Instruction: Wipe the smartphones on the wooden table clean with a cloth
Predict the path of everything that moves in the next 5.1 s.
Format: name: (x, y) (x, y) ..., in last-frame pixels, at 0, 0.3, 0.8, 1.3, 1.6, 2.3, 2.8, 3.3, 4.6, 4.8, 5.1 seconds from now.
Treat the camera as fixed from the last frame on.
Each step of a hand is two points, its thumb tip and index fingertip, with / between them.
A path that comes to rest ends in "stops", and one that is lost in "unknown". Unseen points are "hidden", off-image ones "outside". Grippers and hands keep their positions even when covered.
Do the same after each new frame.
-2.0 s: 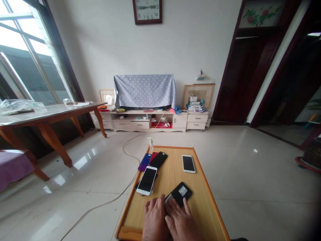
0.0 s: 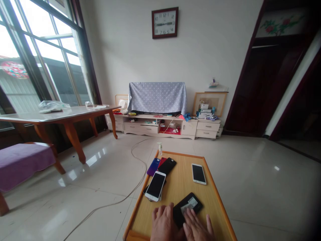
black smartphone with a white sticker: (187, 210) (187, 209) (187, 209) (187, 210) (186, 210) (188, 208) (188, 208) (188, 209) (189, 214) (187, 217) (191, 225)
small white cleaning cloth: (186, 210) (192, 208) (188, 211) (182, 211) (192, 200) (178, 202) (187, 209) (184, 213) (191, 224) (193, 228) (205, 238)
left hand: (180, 227)/(174, 206) (181, 228)/(174, 206) (180, 228)/(176, 206) (178, 225)/(175, 206) (181, 229)/(175, 206) (179, 223)/(177, 206) (182, 226)/(176, 206) (179, 227)/(176, 207) outside/(176, 214) (185, 238)/(178, 223) (185, 227)/(185, 227)
right hand: (186, 223)/(184, 211) (187, 226)/(185, 213) (182, 225)/(182, 213) (180, 224)/(177, 214) (187, 212)/(186, 203) (177, 212)/(173, 204) (185, 222)/(183, 210) (183, 228)/(179, 214) (193, 236)/(185, 228) (194, 238)/(188, 236) (209, 236)/(203, 234)

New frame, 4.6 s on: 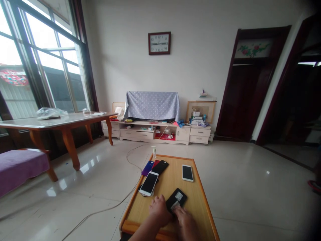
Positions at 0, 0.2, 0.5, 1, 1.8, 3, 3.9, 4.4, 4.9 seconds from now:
black smartphone with a white sticker: (175, 201) (173, 203) (175, 206) (178, 213) (180, 220) (186, 227) (179, 220) outside (178, 231)
small white cleaning cloth: (176, 207) (176, 208) (183, 212) (191, 211) (198, 214) (205, 221) (204, 216) (195, 240) (193, 225)
left hand: (171, 220)/(164, 202) (171, 218)/(166, 209) (170, 207)/(170, 208) (180, 217)/(180, 215) (174, 232)/(179, 227) (181, 239)/(184, 233) (170, 222)/(167, 214) outside (179, 237)/(180, 237)
right hand: (176, 214)/(171, 211) (176, 213)/(172, 214) (186, 209)/(182, 210) (190, 204)/(188, 205) (197, 210)/(192, 207) (204, 216)/(197, 214) (210, 213)/(199, 201) (195, 233)/(187, 220) (196, 220)/(193, 213)

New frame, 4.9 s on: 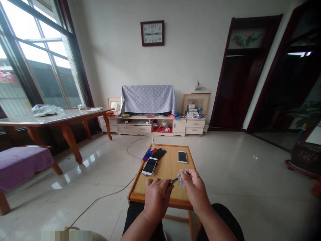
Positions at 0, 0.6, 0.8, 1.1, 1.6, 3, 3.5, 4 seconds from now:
black smartphone with a white sticker: (172, 183) (170, 185) (175, 181) (175, 178) hidden (182, 187) (182, 183) (189, 193)
small white cleaning cloth: (182, 178) (173, 183) (185, 175) (187, 176) (183, 183) (191, 182) (195, 176) (192, 181)
left hand: (172, 186)/(173, 187) (172, 187)/(174, 186) (173, 185)/(174, 182) (173, 183)/(174, 179) (178, 187)/(180, 187) (184, 189)/(185, 189) (180, 180)/(179, 177) (184, 183)/(183, 178)
right hand: (183, 173)/(182, 173) (177, 177)/(177, 180) (184, 173)/(184, 177) (188, 172)/(186, 176) (188, 177)/(186, 180) (195, 176)/(192, 180) (199, 173)/(193, 172) (192, 178)/(187, 178)

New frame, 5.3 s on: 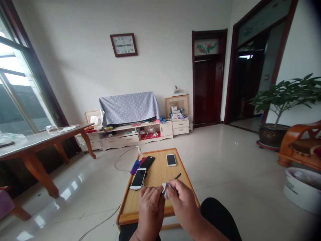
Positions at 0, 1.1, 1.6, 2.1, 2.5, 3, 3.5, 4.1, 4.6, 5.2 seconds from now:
black smartphone with a white sticker: (169, 185) (168, 183) (165, 186) (167, 187) (173, 205) (167, 193) (170, 195) (172, 197) (173, 195) (174, 201)
small white cleaning cloth: (166, 190) (181, 172) (182, 174) (182, 175) (175, 180) (170, 183) (176, 178) (175, 178) (167, 189) (177, 176)
left hand: (164, 195)/(166, 189) (163, 195)/(164, 188) (159, 190)/(158, 186) (159, 189)/(159, 189) (175, 200)/(176, 205) (168, 195)/(169, 200) (171, 192)/(174, 191) (174, 195)/(176, 191) (175, 196)/(179, 195) (177, 199)/(179, 195)
right hand: (170, 184)/(168, 186) (180, 172)/(178, 176) (183, 171)/(181, 176) (181, 173)/(178, 173) (175, 179)/(172, 179) (173, 184)/(170, 185) (179, 177)/(177, 175) (174, 181)/(174, 183) (173, 184)/(172, 186) (176, 180)/(175, 181)

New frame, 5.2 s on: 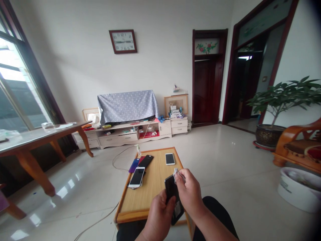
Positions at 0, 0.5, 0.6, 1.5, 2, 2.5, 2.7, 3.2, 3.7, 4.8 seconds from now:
black smartphone with a white sticker: (174, 198) (171, 193) (171, 193) (162, 181) (159, 174) (156, 177) (154, 181) (154, 181) (154, 184) (164, 193)
small white cleaning cloth: (177, 174) (167, 184) (174, 175) (163, 186) (168, 173) (162, 183) (162, 186) (159, 187) (159, 187) (163, 170)
left hand: (176, 197)/(178, 193) (173, 192)/(176, 191) (173, 191)/(175, 188) (159, 179)/(163, 183) (157, 168)/(160, 175) (152, 172)/(156, 179) (151, 174)/(152, 184) (152, 175)/(150, 187) (153, 177)/(148, 190) (165, 184)/(163, 190)
right hand: (176, 177)/(175, 179) (172, 181)/(172, 183) (174, 179)/(174, 180) (168, 183)/(168, 186) (169, 175)/(169, 177) (166, 184)/(167, 185) (163, 187)/(164, 189) (161, 189)/(163, 192) (160, 188)/(162, 191) (164, 170)/(164, 171)

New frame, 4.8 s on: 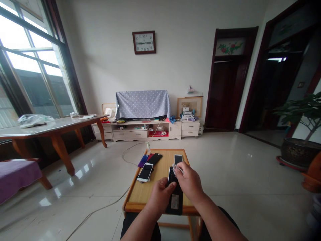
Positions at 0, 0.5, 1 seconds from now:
black smartphone with a white sticker: (175, 191) (166, 181) (163, 185)
small white cleaning cloth: (175, 169) (175, 190) (165, 196)
left hand: (177, 184)/(174, 189) (165, 174)/(166, 177) (157, 171)/(164, 173)
right hand: (176, 170)/(176, 171) (174, 187)/(173, 187) (165, 195)/(165, 198)

